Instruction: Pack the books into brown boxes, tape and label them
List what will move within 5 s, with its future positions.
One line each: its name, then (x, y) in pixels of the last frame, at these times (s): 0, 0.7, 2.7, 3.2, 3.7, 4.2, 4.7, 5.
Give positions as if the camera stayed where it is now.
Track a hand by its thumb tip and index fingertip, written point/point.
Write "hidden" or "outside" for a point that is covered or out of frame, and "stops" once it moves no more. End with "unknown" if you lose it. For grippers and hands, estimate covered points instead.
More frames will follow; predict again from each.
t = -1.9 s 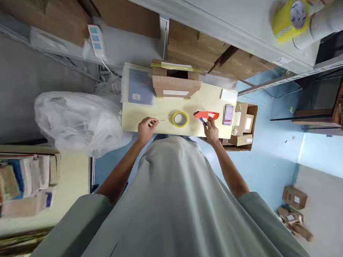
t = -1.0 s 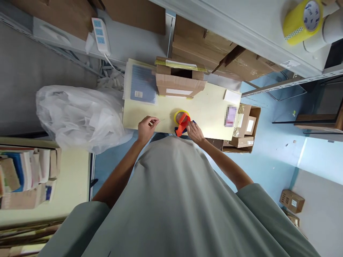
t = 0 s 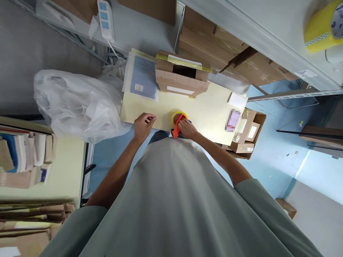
orange and blue tape dispenser: (178, 126) (183, 128) (256, 154) (253, 144) (254, 137) (265, 112) (211, 74) (207, 77)
yellow tape roll: (179, 118) (186, 118) (282, 142) (277, 135) (278, 130) (302, 107) (230, 69) (220, 78)
left hand: (156, 116)/(155, 118) (179, 95)/(174, 95) unknown
right hand: (180, 130)/(176, 125) (183, 133)/(183, 130) (254, 158)/(257, 147) (250, 147)/(254, 142) (250, 141)/(254, 133) (256, 118)/(266, 116) (203, 79)/(210, 79) (198, 82)/(206, 85)

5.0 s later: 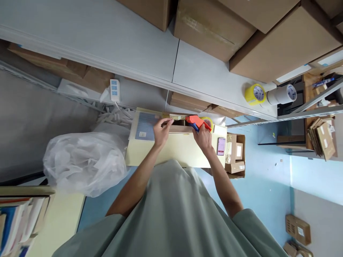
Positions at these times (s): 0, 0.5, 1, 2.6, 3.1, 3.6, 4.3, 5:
orange and blue tape dispenser: (197, 123) (210, 139) (224, 152) (196, 141) (198, 138) (199, 140) (206, 140) (209, 142)
yellow tape roll: (207, 124) (219, 139) (234, 148) (213, 145) (216, 141) (217, 142) (225, 143) (221, 146)
small brown cardboard box: (180, 124) (196, 138) (205, 142) hidden (184, 137) (187, 137) (195, 138) (200, 139)
left hand: (173, 118)/(172, 120) (192, 136)/(190, 137) (198, 145)/(193, 138) unknown
right hand: (192, 127)/(198, 127) (207, 142)/(211, 141) (221, 159)/(227, 155) (187, 147)/(204, 144) (190, 144)/(205, 141) (189, 146)/(206, 141) (199, 144)/(213, 143) (202, 147)/(211, 145)

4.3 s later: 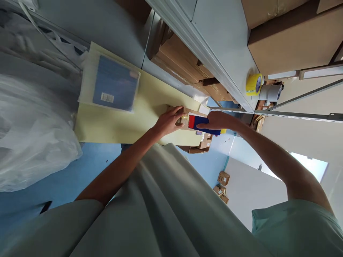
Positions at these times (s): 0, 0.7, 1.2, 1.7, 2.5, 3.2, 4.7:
orange and blue tape dispenser: (204, 124) (199, 125) (211, 129) (220, 136) (210, 135) (198, 132) (232, 55)
yellow tape roll: (223, 131) (209, 130) (219, 133) hidden hidden (206, 133) (242, 49)
small brown cardboard box: (185, 119) (190, 120) (184, 122) (175, 123) (172, 122) (170, 124) (208, 137)
left hand: (182, 124)/(187, 116) (185, 120)/(182, 119) (176, 117)/(174, 116) (167, 118)/(163, 116) (167, 118)/(162, 116) (166, 121)/(161, 119) (214, 98)/(215, 90)
right hand: (195, 128)/(209, 129) (194, 129)/(200, 128) (209, 135)/(211, 134) (221, 140)/(221, 142) (213, 139)/(211, 140) (197, 134)/(198, 137) (235, 74)/(245, 60)

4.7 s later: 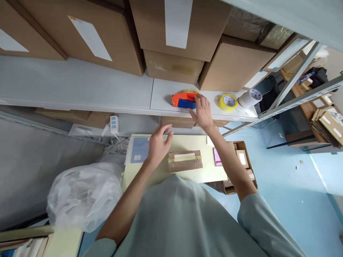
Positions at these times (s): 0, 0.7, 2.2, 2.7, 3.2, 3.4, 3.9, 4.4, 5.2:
small brown cardboard box: (185, 161) (186, 159) (189, 152) (188, 153) (189, 155) (190, 156) (190, 154) (188, 156) (179, 154)
left hand: (171, 131)/(172, 127) (177, 159)/(173, 162) (172, 156)/(169, 155) (168, 156)/(165, 157) (176, 158)/(171, 156) (179, 163)/(170, 152) (182, 166)/(173, 151) (175, 167)/(167, 153) (151, 151)/(136, 148)

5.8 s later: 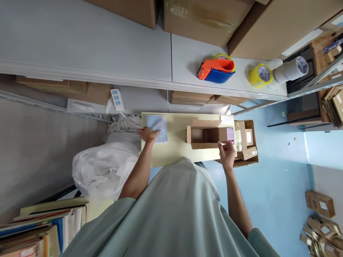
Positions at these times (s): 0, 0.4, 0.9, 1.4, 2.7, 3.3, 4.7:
small brown cardboard box: (205, 134) (207, 134) (206, 134) (205, 136) (203, 135) (203, 135) (198, 139)
blue book in a plastic sleeve: (156, 128) (163, 125) (212, 116) (216, 129) (206, 135) (206, 135) hidden
left hand: (160, 129)/(148, 128) (160, 129)/(156, 125) (201, 126)/(201, 116) (212, 128)/(212, 125) (194, 143)/(188, 132) (201, 147)/(194, 133) (188, 141)/(187, 137)
right hand: (219, 141)/(221, 144) (227, 138)/(226, 140) (220, 140)/(223, 135) (214, 145)/(219, 132) (217, 141)/(221, 131) (210, 147)/(208, 139) (209, 143)/(207, 134)

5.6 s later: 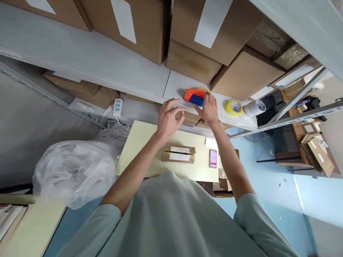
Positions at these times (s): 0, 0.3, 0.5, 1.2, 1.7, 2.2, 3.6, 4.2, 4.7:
orange and blue tape dispenser: (195, 97) (196, 97) (190, 115) (173, 152) (171, 157) (180, 153) (175, 154) (197, 156) (195, 155)
yellow tape roll: (204, 91) (205, 92) (198, 109) (182, 142) hidden hidden hidden hidden hidden
small brown cardboard box: (179, 153) (179, 153) (179, 153) (169, 155) (177, 151) (183, 154) (189, 154) (182, 155) (174, 155)
left hand: (180, 113)/(184, 112) (170, 116)/(175, 116) (154, 127)/(163, 125) (151, 146)/(153, 144) (154, 148)/(156, 152) (156, 148)/(156, 152) (171, 156)/(173, 150) (168, 159)/(170, 152) (178, 153)/(168, 148)
right hand: (194, 105)/(201, 94) (191, 103)/(200, 96) (185, 120)/(195, 112) (169, 160)/(175, 148) (165, 162)/(177, 155) (171, 155)/(188, 157) (167, 156)/(183, 155) (190, 157)/(201, 158) (192, 155)/(193, 153)

